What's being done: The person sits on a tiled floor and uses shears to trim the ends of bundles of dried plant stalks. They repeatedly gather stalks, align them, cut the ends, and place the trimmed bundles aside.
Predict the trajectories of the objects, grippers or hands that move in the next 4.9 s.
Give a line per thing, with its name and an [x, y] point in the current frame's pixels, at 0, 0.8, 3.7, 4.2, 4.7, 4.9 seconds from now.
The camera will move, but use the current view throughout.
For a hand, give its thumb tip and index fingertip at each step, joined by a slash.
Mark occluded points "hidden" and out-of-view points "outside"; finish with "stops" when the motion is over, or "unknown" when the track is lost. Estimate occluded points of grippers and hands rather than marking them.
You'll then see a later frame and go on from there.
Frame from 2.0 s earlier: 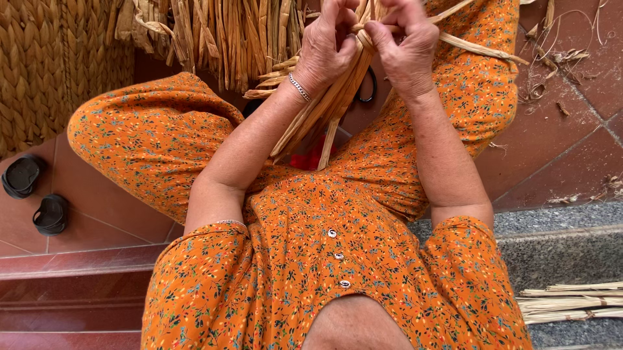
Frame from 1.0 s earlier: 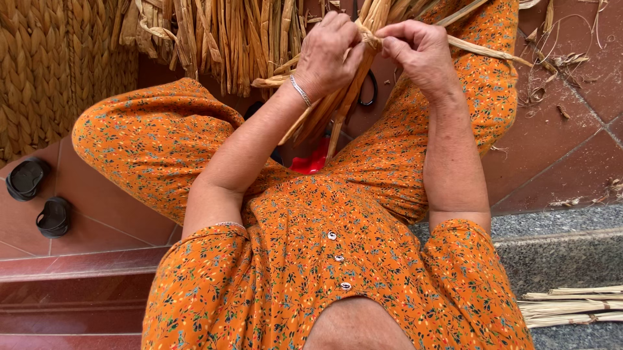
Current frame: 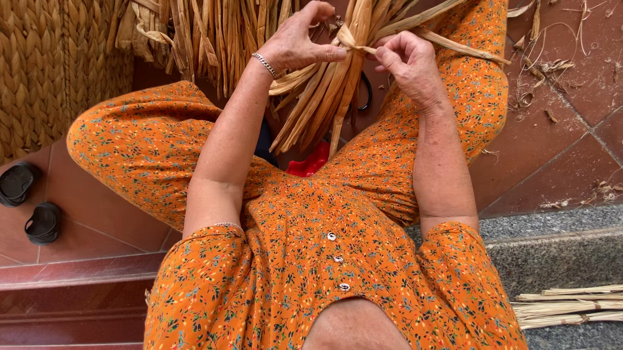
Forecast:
tied bundle of dried stalks: [349, 53] [374, 56] hidden hidden [188, 342] [177, 325]
left hand: [340, 57]/[327, 22] [373, 93]/[372, 8] unknown
right hand: [379, 50]/[381, 52] [420, 6]/outside outside [288, 5]/[290, 2] [292, 36]/[292, 29] [308, 44]/[309, 38]

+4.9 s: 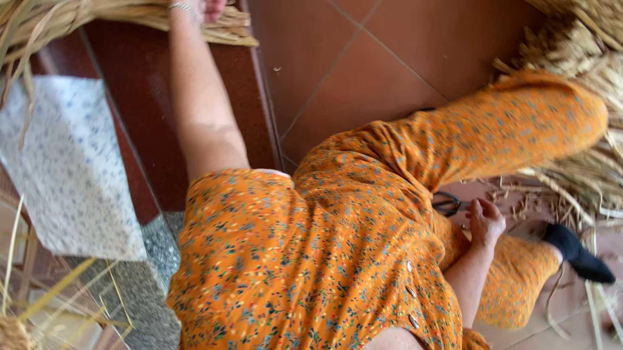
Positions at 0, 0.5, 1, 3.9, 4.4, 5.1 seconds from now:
black-handled metal shears: [454, 204] [454, 204] [454, 204] [532, 263] [543, 254] [539, 245]
large bunch of loose dried stalks: hidden hidden hidden outside [541, 138] [593, 179]
left hand: outside/[226, 6] outside/[476, 8] [495, 132]/[502, 120] [560, 92]/[557, 84] [501, 93]/[487, 102] [526, 149]/[520, 139]
right hand: [478, 200]/[479, 198] [475, 193]/[480, 192] [486, 202]/[491, 201] [514, 241]/[519, 246] [518, 230]/[524, 236] [528, 238]/[512, 221]

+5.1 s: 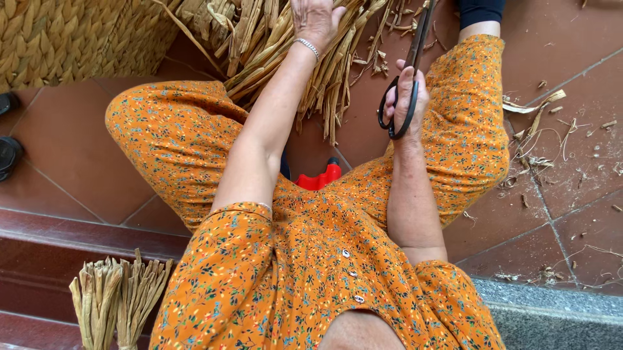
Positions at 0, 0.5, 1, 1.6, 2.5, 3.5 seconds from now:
black-handled metal shears: [410, 73] [406, 80] [390, 103] [387, 102] [409, 99] [379, 98]
small handful of dried stalks: hidden [360, 35] [378, 52] [375, 65] [322, 20] [360, 52]
left hand: [340, 3]/[325, 10] [363, 34]/[368, 31] [380, 58]/[383, 57] [382, 67]/[384, 71] [338, 11]/[332, 23] [373, 57]/[378, 58]
right hand: [409, 69]/[397, 67] [422, 77]/[388, 71] [385, 124]/[391, 91] [372, 119]/[394, 97] [406, 104]/[391, 102] [373, 105]/[371, 100]

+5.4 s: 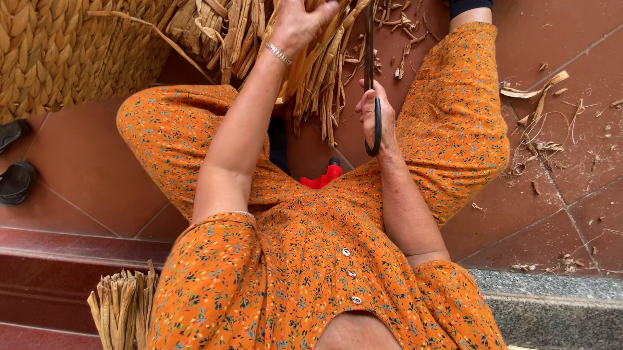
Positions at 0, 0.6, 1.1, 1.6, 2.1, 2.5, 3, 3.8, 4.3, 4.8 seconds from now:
black-handled metal shears: [370, 78] [356, 86] [372, 85] [425, 88] [398, 85] [369, 82] [366, 87] [371, 89] [402, 98] [375, 95]
small handful of dried stalks: hidden [328, 40] [331, 43] [366, 44] [357, 34] [337, 37] [339, 42] [347, 59] [333, 67] [323, 74]
right hand: [370, 92]/[364, 79] [351, 100]/[361, 80] [375, 93]/[363, 92] [443, 91]/[407, 86] [399, 87]/[385, 85] [363, 97]/[376, 78] [356, 97]/[368, 89] [367, 98]/[367, 97] [420, 93]/[387, 98] [377, 99]/[373, 94]

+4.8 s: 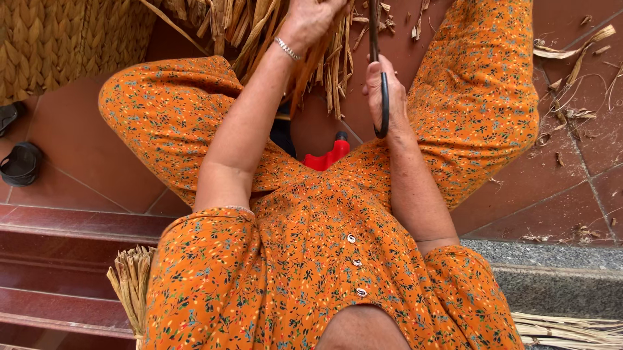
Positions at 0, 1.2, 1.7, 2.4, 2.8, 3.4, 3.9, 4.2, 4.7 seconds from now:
black-handled metal shears: [375, 58] [402, 55] [387, 59] [370, 61] [425, 58] [400, 57] [383, 63] [391, 66] [439, 63]
small handful of dried stalks: [316, 34] hidden [329, 11] [338, 7] [317, 11] outside [353, 3] [352, 8] outside
right hand: [376, 65]/[374, 56] [414, 54]/[382, 64] [385, 59]/[375, 61] [368, 71]/[368, 68] [449, 56]/[409, 56] [404, 59]/[386, 61] [379, 74]/[379, 66] [397, 71]/[380, 71] [461, 67]/[414, 66]

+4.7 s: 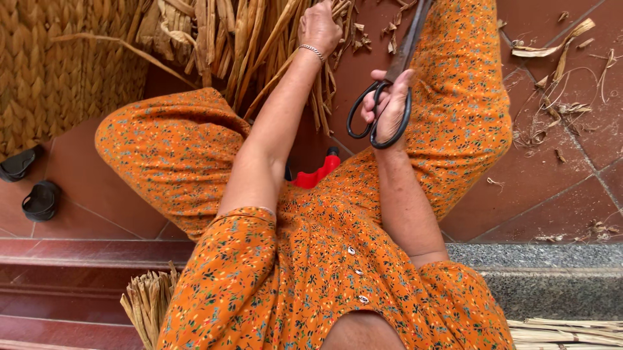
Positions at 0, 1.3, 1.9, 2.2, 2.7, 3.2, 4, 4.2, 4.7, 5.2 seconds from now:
black-handled metal shears: [395, 73] [345, 83] [373, 71] [371, 75] [344, 78] [342, 80] [359, 71] [358, 73] [341, 71] [335, 75]
small handful of dried stalks: [338, 15] [309, 38] [291, 30] [295, 31] [303, 32] [305, 40] [285, 32] [281, 30] [282, 39] [292, 39]
left hand: [325, 22]/[329, 3] [328, 46]/[329, 47] outside unknown
right hand: [414, 74]/[375, 78] [343, 93]/[340, 92] [381, 75]/[355, 82] [375, 77]/[355, 83] [341, 93]/[347, 74] [337, 95]/[345, 78] [361, 77]/[346, 83] [356, 78]/[345, 85] [337, 85]/[342, 68] [329, 91]/[338, 70]

